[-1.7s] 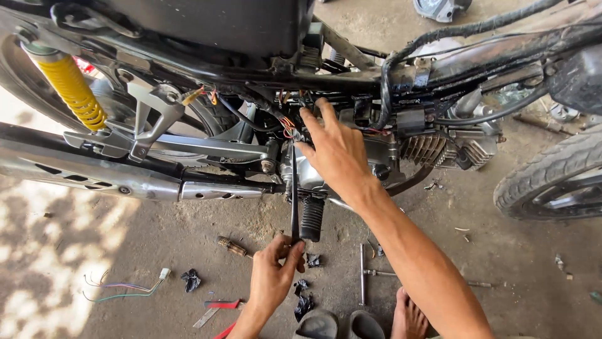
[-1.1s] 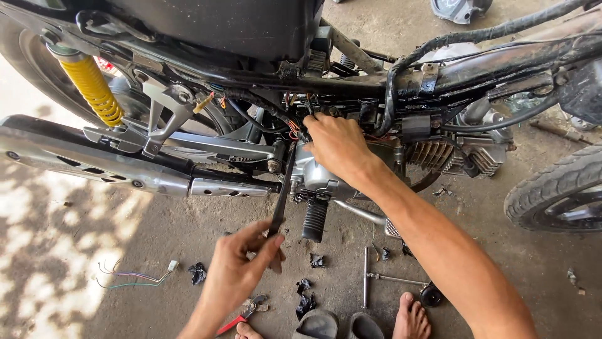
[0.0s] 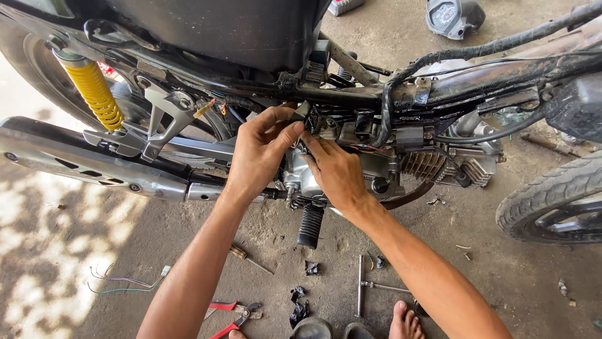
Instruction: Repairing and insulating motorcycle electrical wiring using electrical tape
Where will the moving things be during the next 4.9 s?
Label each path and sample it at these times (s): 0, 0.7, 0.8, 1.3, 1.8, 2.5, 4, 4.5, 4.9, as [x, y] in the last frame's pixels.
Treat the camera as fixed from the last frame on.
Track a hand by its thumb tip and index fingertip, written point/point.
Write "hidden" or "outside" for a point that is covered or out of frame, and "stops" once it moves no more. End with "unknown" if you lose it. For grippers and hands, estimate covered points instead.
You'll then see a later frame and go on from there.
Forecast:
black electrical tape strip: [302, 112] [287, 147] [286, 147] [288, 153] [290, 159] [320, 170] [322, 168] [321, 171] [318, 167]
black-wrapped wiring harness with colored wires: [300, 144] hidden hidden hidden hidden [295, 135] [294, 131] [295, 137] [295, 139]
left hand: [301, 127]/[300, 120] [294, 112]/[293, 111] [295, 111]/[293, 110] [302, 118]/[299, 114] [304, 127]/[303, 122] [343, 237]/[335, 221] [302, 137]/[300, 130] [305, 137]/[301, 130] [286, 142]/[293, 129]
right hand: [303, 154]/[302, 135] [303, 131]/[299, 126] [305, 136]/[300, 129] [302, 136]/[297, 137] [308, 131]/[305, 136] [308, 132]/[303, 125] [313, 123]/[306, 121] stops

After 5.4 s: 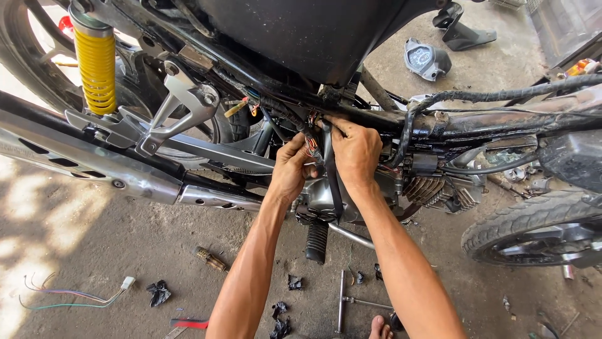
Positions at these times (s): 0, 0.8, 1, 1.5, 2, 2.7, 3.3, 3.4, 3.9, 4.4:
black electrical tape strip: [332, 174] [326, 174] [324, 177] [326, 181] [331, 182] [308, 180] [302, 182] [299, 183] [296, 181] [309, 178]
left hand: [310, 143]/[311, 129] [314, 146]/[312, 130] [316, 147]/[314, 130] [316, 147]/[314, 132] [321, 152]/[323, 148] [304, 208]/[302, 203] [291, 198]/[293, 182] [282, 191]/[292, 181] [284, 196]/[289, 204] [302, 206]/[305, 206]
right hand: [334, 128]/[327, 119] [337, 138]/[330, 116] [334, 138]/[335, 120] [328, 137]/[333, 123] [336, 132]/[337, 129] [331, 178]/[332, 143] [323, 166]/[323, 136] [324, 166]/[323, 139] [324, 159]/[323, 141] [323, 155]/[323, 139]

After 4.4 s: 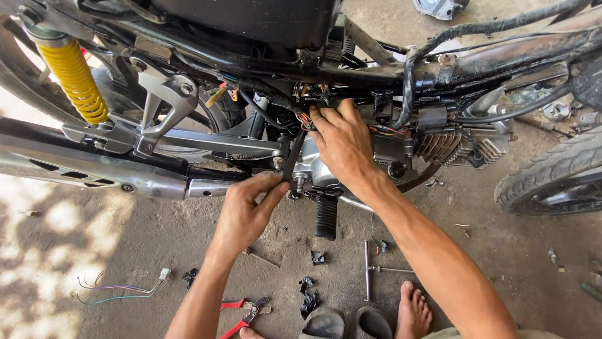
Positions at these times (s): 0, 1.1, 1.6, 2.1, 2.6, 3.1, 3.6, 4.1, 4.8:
black electrical tape strip: [293, 157] hidden [335, 126] [313, 115] [308, 139] [309, 141] [286, 163] [313, 137] [315, 139]
left hand: [288, 188]/[293, 187] [334, 91]/[327, 106] [296, 110]/[314, 100] [302, 132]/[303, 108] [287, 128]/[295, 136] [294, 139]/[290, 148] [272, 170]/[269, 174] [304, 124]/[311, 121] [306, 131]/[308, 139]
right hand: [312, 131]/[311, 113] [313, 127]/[312, 119] [314, 135]/[310, 126] [306, 148]/[326, 138] [315, 139]/[327, 129] [314, 136]/[314, 119] [314, 139]/[308, 118] [312, 141]/[317, 108] [310, 129]/[309, 107]

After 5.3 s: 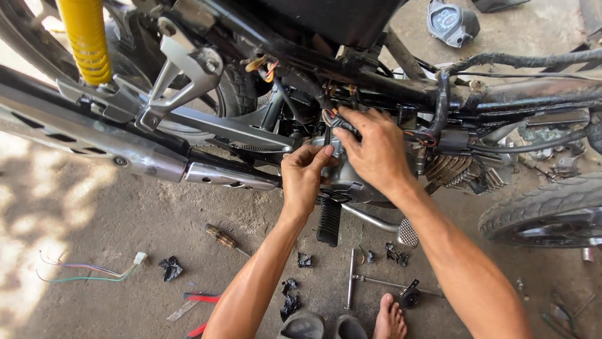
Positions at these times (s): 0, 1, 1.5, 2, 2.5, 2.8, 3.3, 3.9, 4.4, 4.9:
black electrical tape strip: [327, 137] [351, 105] [361, 110] [374, 117] [346, 107] [346, 120] [346, 142] [323, 131] hidden hidden
black-wrapped wiring harness with colored wires: [330, 115] [346, 105] [334, 106] [330, 109] [327, 126] [337, 130] [345, 120] [341, 118] [340, 121] [339, 125]
left hand: [332, 144]/[332, 151] [345, 102]/[338, 110] [344, 121]/[334, 116] [363, 131]/[365, 120] [355, 130]/[359, 106] [325, 144]/[321, 117] [323, 116]/[331, 118] [314, 148]/[312, 155] [355, 136]/[350, 142] [371, 110]/[361, 109]
right hand: [338, 129]/[340, 112] [341, 129]/[333, 123] [332, 134]/[324, 115] [329, 140]/[326, 113] [334, 143]/[335, 116] [336, 147]/[339, 124] [337, 142]/[351, 126] [345, 137]/[350, 116] [341, 142]/[343, 129] [347, 137]/[348, 137]

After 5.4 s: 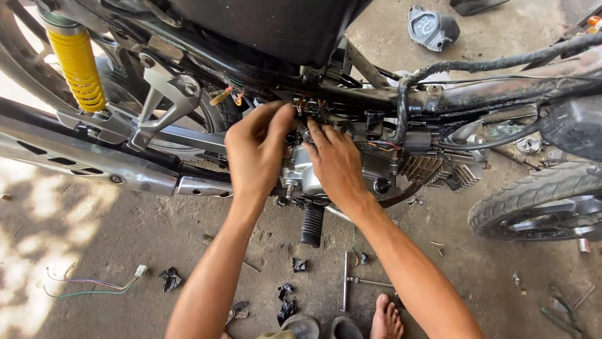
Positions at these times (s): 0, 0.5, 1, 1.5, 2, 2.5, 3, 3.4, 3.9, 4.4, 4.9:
black electrical tape strip: hidden hidden hidden [295, 130] [282, 125] hidden hidden hidden hidden hidden hidden
black-wrapped wiring harness with colored wires: [302, 134] [303, 127] [303, 116] [298, 119] [304, 119] [302, 136] [296, 124] [299, 122] [296, 127] [298, 127] [302, 129]
left hand: [294, 112]/[297, 108] [293, 135]/[300, 116] [288, 118]/[303, 102] [290, 122]/[294, 121] [271, 134]/[273, 134] [304, 123]/[305, 130] [304, 101]/[298, 102] [300, 94]/[304, 101] [291, 140]/[289, 132] [289, 131]/[290, 116] [294, 131]/[296, 133]
right hand: [306, 142]/[310, 123] [304, 144]/[303, 125] [289, 132]/[293, 119] [294, 131]/[295, 119] [301, 128]/[307, 113] [298, 137]/[299, 128] [296, 131]/[298, 124] [302, 130]/[294, 120] [301, 144]/[291, 120] [312, 147]/[296, 123] [310, 136]/[302, 113]

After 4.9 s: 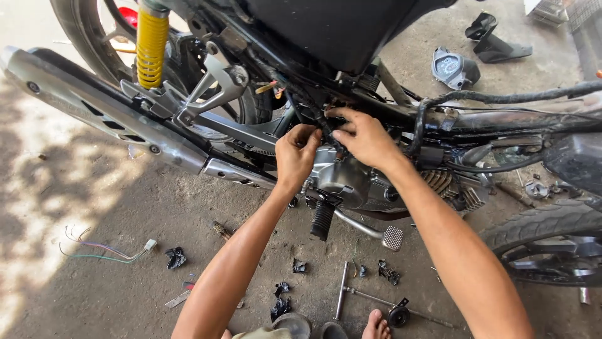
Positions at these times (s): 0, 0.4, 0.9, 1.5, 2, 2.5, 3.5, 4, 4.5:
left hand: [320, 131]/[321, 134] [327, 120]/[326, 127] [324, 116]/[318, 129] [355, 145]/[330, 132] [356, 138]/[328, 124] [370, 151]/[314, 116] [374, 156]/[317, 119] [371, 155]/[319, 121] [349, 145]/[323, 123]
right hand: [334, 137]/[330, 116] [348, 132]/[340, 127] [406, 146]/[404, 140] [391, 164]/[391, 160] [384, 162]/[387, 162] [382, 161]/[383, 160] [405, 139]/[404, 128] [420, 132]/[409, 119] [380, 168]/[385, 157]

